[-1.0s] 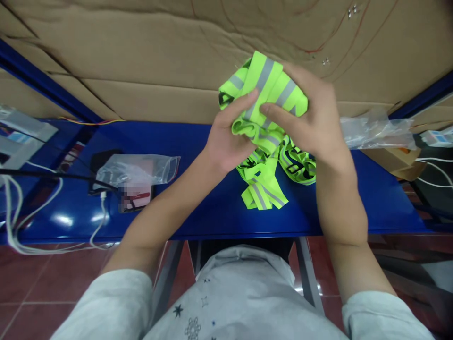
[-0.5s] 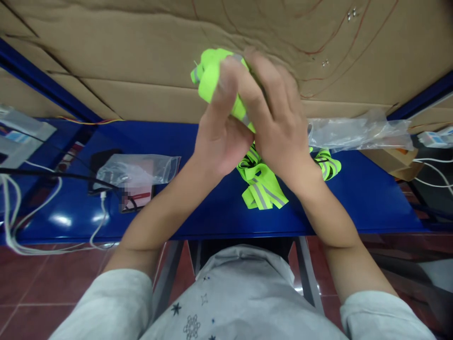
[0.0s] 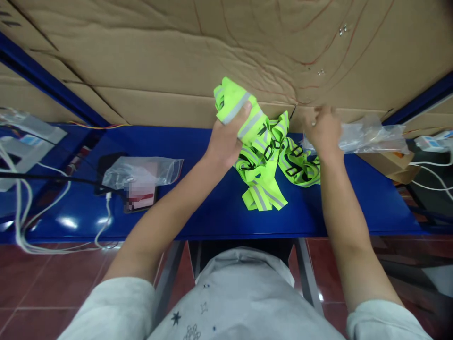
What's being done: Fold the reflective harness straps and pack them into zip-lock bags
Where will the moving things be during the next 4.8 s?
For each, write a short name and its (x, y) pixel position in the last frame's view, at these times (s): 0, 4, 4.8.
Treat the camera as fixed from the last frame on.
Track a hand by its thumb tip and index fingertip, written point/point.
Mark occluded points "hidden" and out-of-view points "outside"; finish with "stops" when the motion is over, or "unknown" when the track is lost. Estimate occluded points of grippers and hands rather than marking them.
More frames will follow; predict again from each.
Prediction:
neon green reflective harness: (237, 109) (258, 167) (258, 169)
clear zip-lock bag: hidden (274, 137) (273, 147)
left hand: (250, 105)/(251, 106) (260, 172)/(260, 154) (259, 173)/(259, 159)

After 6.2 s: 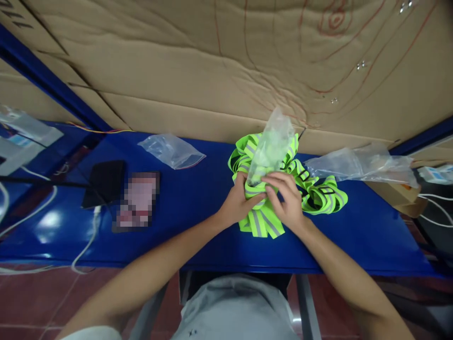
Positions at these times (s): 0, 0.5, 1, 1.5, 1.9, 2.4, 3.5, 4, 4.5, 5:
neon green reflective harness: (259, 187) (259, 183) (264, 192) (272, 191) (269, 197) (256, 181) (241, 181) (244, 179) (241, 180) (245, 183)
clear zip-lock bag: (271, 149) (272, 157) (276, 169) (288, 191) (274, 193) (254, 171) (236, 179) (242, 177) (238, 179) (241, 182)
left hand: (267, 194)/(254, 179) (264, 196)/(253, 187) (273, 218)/(266, 185) (268, 207)/(260, 192) (261, 222)/(255, 200) (261, 198)/(262, 196) (258, 202)/(259, 194) (258, 200)/(263, 201) (257, 199)/(257, 211) (258, 202)/(256, 217)
right hand: (269, 189)/(262, 178) (269, 200)/(260, 194) (273, 191)/(273, 178) (271, 209)/(267, 191) (265, 216)/(261, 197) (266, 197)/(273, 172) (264, 199)/(261, 199) (267, 198)/(266, 205) (275, 186)/(277, 193) (278, 185)/(278, 192)

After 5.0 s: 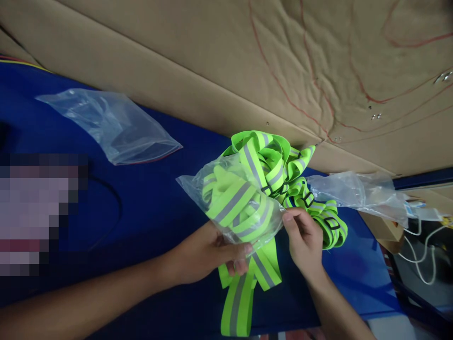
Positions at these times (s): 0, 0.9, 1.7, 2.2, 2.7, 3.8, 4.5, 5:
left hand: (257, 248)/(248, 264) (256, 252)/(261, 232) (259, 249)/(264, 227) (261, 248)/(267, 232) (257, 253)/(261, 242) (257, 258)/(253, 259) (254, 250)/(254, 255) (253, 250)/(259, 257)
right hand: (284, 215)/(281, 223) (283, 213)/(278, 219) (273, 224)/(275, 232) (265, 231)/(261, 235) (268, 227)/(264, 233) (259, 238)/(255, 243) (250, 248)/(253, 246) (253, 247)/(253, 242)

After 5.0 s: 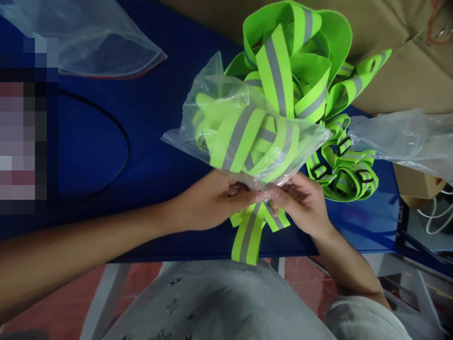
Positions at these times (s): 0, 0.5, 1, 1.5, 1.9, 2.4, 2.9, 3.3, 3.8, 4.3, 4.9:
neon green reflective harness: (246, 137) (247, 137) (240, 145) (243, 145) (243, 149) (254, 157) (257, 123) (260, 91) hidden hidden hidden
clear zip-lock bag: (242, 132) (245, 132) (237, 138) (239, 140) (240, 143) (253, 154) (255, 123) (260, 98) hidden outside outside
clear zip-lock bag: (92, 38) (92, 38) (92, 38) (92, 38) (92, 38) (92, 38) (92, 38) (92, 38) (82, 16) outside (196, 69)
neon green reflective harness: (345, 170) (345, 170) (345, 170) (345, 170) (345, 170) (345, 170) (345, 170) (345, 170) (345, 170) (345, 170) (335, 162)
left hand: (269, 197)/(275, 204) (268, 197)/(278, 205) (266, 198)/(274, 196) (265, 200)/(271, 196) (264, 201)/(271, 197) (278, 207)/(273, 209) (279, 193)/(266, 178) (265, 184)/(250, 157) unknown
right hand: (268, 194)/(269, 189) (270, 190)/(276, 194) (278, 184)/(287, 186) (288, 175)/(288, 177) (298, 169)/(295, 175) (303, 178)/(311, 180) (314, 171)/(301, 181) (301, 184)/(291, 180) (107, 66)/(55, 6) outside (361, 154)/(358, 143)

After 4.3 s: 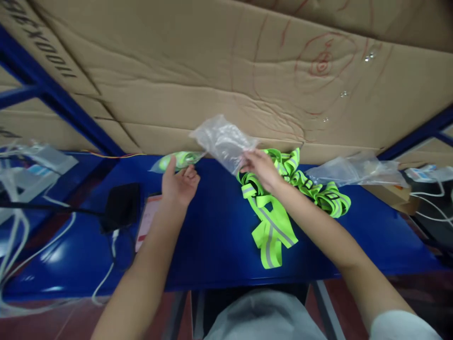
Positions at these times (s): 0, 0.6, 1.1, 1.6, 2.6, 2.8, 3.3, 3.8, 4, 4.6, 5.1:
clear zip-lock bag: (224, 143) (228, 174) stops
neon green reflective harness: (327, 197) (315, 193) (313, 198) (322, 192) (279, 230) (267, 215) (274, 222) (281, 226) (282, 225) (283, 224) (285, 226)
left hand: (175, 156)/(187, 163) (217, 174)/(220, 178) (191, 169)/(208, 172) (258, 192)/(261, 198) (269, 215)/(274, 202) (256, 188)/(257, 193) (269, 204)/(266, 202) (276, 224)/(267, 208) (275, 225)/(269, 210) (272, 221)/(271, 211) (274, 225)/(272, 214)
right hand: (243, 150)/(241, 153) (321, 183)/(319, 179) (323, 198)/(332, 183) (347, 180)/(343, 173) (274, 219)/(264, 213) (279, 232)/(269, 211) (280, 232)/(272, 194) (283, 203)/(289, 204) (284, 204)/(289, 205) (277, 229)/(271, 204) (279, 232)/(278, 209)

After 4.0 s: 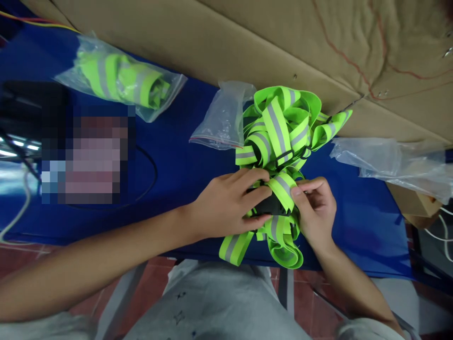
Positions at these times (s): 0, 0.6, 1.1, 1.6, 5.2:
neon green reflective harness: (276, 212) (279, 210) (280, 213) (281, 212) (270, 191)
right hand: (291, 190)/(299, 193) (269, 216)/(274, 186) (270, 221)/(281, 195) (274, 216)/(280, 191) (452, 233)/(429, 240)

